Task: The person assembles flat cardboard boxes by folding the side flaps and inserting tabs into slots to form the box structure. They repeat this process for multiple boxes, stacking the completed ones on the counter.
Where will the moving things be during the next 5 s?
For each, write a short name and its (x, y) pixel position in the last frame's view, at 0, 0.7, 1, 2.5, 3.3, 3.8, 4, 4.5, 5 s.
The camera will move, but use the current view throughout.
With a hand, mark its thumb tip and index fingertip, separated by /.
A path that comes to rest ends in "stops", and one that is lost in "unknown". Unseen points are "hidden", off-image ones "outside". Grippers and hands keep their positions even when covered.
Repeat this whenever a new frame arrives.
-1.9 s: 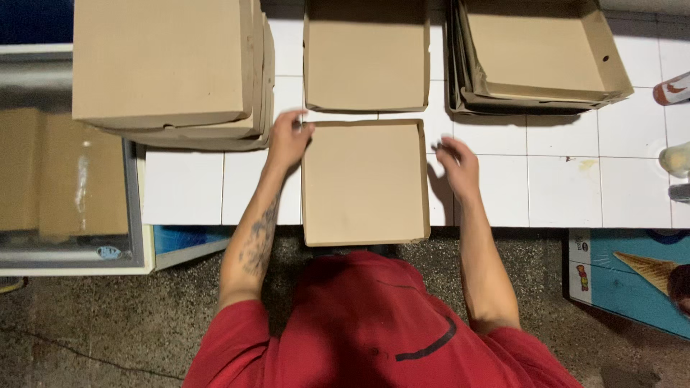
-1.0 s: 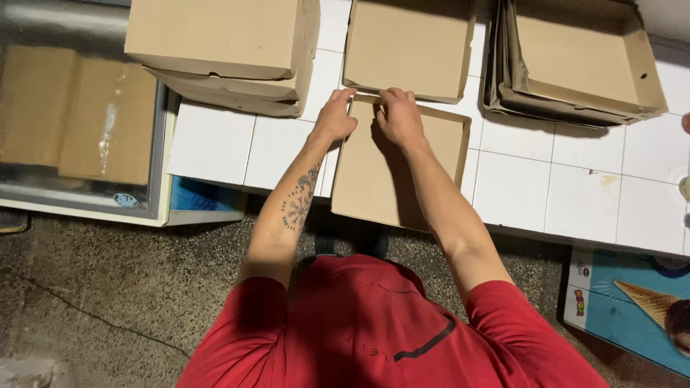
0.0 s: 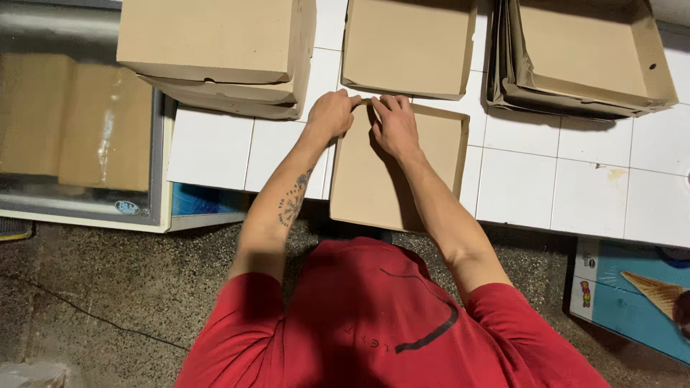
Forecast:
left hand: (348, 113)/(359, 99) (348, 115)/(356, 97) (353, 114)/(359, 101) (346, 102)/(357, 95) (350, 105)/(355, 103) (339, 101)/(343, 96) (349, 102)/(354, 94) (443, 114)/(454, 110) (458, 122)/(466, 115)
right hand: (377, 122)/(373, 101) (377, 126)/(372, 104) (377, 126)/(372, 104) (373, 105)/(370, 100) (366, 109)/(364, 104) (372, 107)/(367, 98) (407, 117)/(407, 107) (471, 129)/(471, 124) (474, 129)/(470, 128)

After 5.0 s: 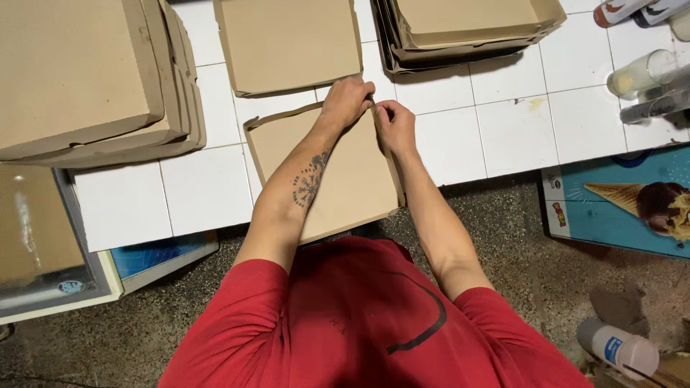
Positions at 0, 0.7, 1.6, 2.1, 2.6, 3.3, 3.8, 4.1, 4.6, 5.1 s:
brown cardboard box tray: (327, 169) (327, 170) (329, 171) (328, 171) (328, 171) (325, 174) (329, 174) (332, 172) (337, 175) (340, 176)

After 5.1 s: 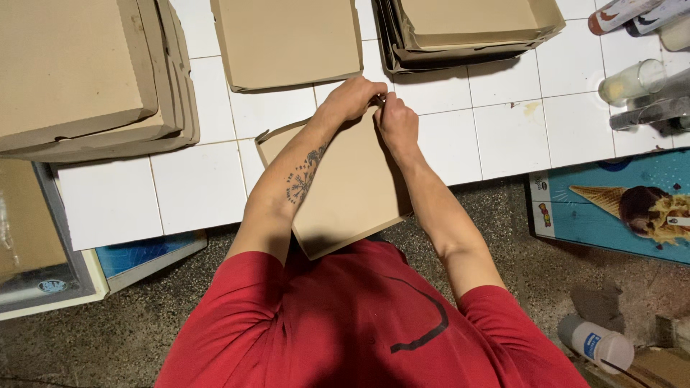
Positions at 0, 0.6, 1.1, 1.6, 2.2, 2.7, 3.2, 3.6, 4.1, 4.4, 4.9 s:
brown cardboard box tray: (339, 176) (339, 174) (329, 152) (325, 153) (326, 150) (324, 160) (318, 166) (318, 160) (326, 157) stops
small metal hand tool: hidden hidden (403, 154) (397, 203) (400, 195) (340, 211) (274, 229) (268, 217) (273, 213) (275, 210) (270, 215)
left hand: (371, 101)/(380, 102) (363, 87)/(365, 84) (360, 162)/(356, 149) (384, 216)/(385, 200) (387, 203)/(387, 202) (329, 208)/(331, 200) (282, 242)/(265, 224) (277, 232)/(271, 224) (275, 229)/(274, 227) (273, 235)/(273, 233) (275, 230)/(275, 228)
right hand: (384, 108)/(389, 106) (389, 111)/(393, 109) (401, 153)/(400, 147) (403, 207)/(398, 203) (409, 202)/(403, 199) (374, 215)/(371, 210) (276, 224)/(272, 222) (265, 211)/(276, 213) (273, 206)/(281, 209) (275, 204)/(283, 206) (269, 210)/(279, 213)

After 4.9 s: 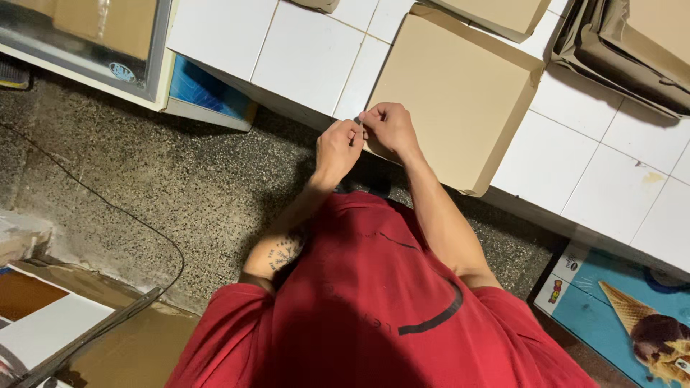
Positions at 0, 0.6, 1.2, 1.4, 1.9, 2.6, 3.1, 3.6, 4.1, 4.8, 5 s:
brown cardboard box tray: (452, 100) (451, 102) (454, 109) (453, 107) (457, 101) (460, 112) (462, 113) (462, 112) (464, 106) (452, 105) (452, 108)
small metal hand tool: (359, 121) (362, 122) (364, 119) (365, 117) (369, 112) (369, 121) hidden hidden hidden (435, 123) (520, 152)
left hand: (358, 136)/(358, 135) (360, 135)/(361, 131) (360, 132)/(357, 128) (362, 134)/(358, 127) (364, 136)/(364, 124) (359, 127)/(360, 121) (360, 126)/(361, 123) (362, 128)/(365, 120) (367, 125)/(367, 112) (356, 126)/(354, 118) (354, 124)/(356, 115)
right hand: (362, 116)/(367, 124) (365, 117)/(369, 123) (368, 116)/(370, 120) (367, 117)/(369, 120) (376, 119)/(372, 108) (368, 125)/(370, 117) (370, 123)/(366, 125) (367, 123)/(368, 123) (368, 108)/(373, 116) (440, 120)/(441, 113) (508, 148)/(522, 141)

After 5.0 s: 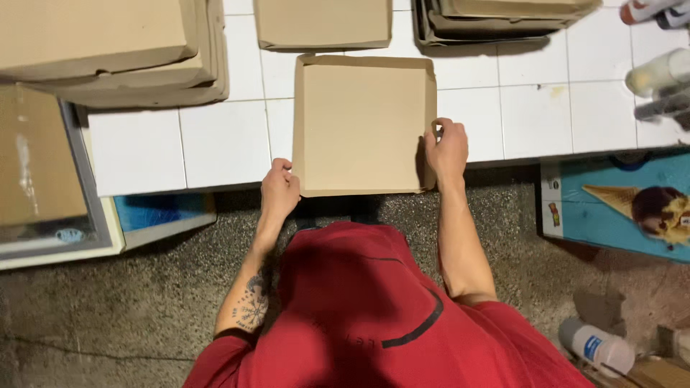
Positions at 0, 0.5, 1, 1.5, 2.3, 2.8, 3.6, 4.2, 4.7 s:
brown cardboard box tray: (365, 126) (354, 138) (347, 134) (348, 130) (348, 129) (347, 126) (331, 139) (333, 129) (335, 102)
small metal hand tool: (439, 131) (433, 149) (419, 91) hidden hidden hidden hidden hidden hidden
left hand: (293, 179)/(291, 171) (300, 196)/(286, 182) (358, 127)/(352, 101) (364, 133)/(355, 77) (293, 193)/(287, 134) (285, 187)/(261, 173) (275, 206)/(267, 180) (283, 199)/(271, 177) (282, 178)/(275, 158)
right hand: (428, 134)/(436, 123) (421, 152)/(434, 134) (410, 98)/(418, 77) (417, 88)/(417, 72) (399, 185)/(398, 135) (407, 175)/(416, 175) (394, 193)/(398, 173) (405, 181)/(398, 158) (410, 155)/(411, 130)

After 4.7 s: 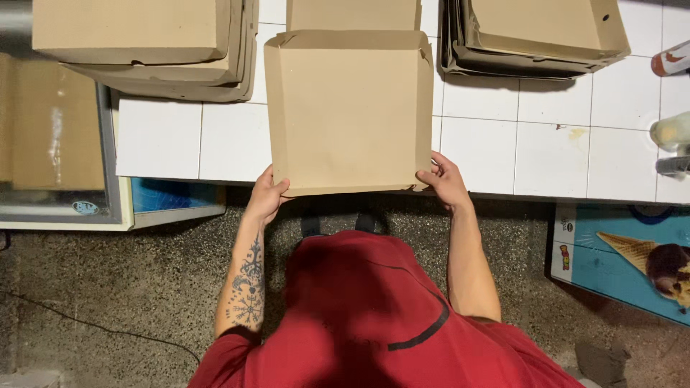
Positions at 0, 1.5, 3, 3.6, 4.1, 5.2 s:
brown cardboard box tray: (349, 113) (311, 140) (369, 14) (365, 20) stops
brown cardboard box tray: (354, 11) (355, 4) (362, 163) (354, 148) (358, 151) (351, 140)
small metal hand tool: hidden hidden hidden (434, 175) (313, 114) (292, 98)
left hand: (288, 180)/(284, 159) (274, 196)/(263, 179) (316, 37)/(292, 0) (289, 134)/(284, 108) (289, 104)/(288, 87) (276, 102)/(281, 98)
right hand: (417, 173)/(421, 150) (413, 59)/(417, 62) (418, 222)/(423, 214) (422, 176)/(427, 168) (314, 116)/(313, 108) (289, 97)/(291, 99)

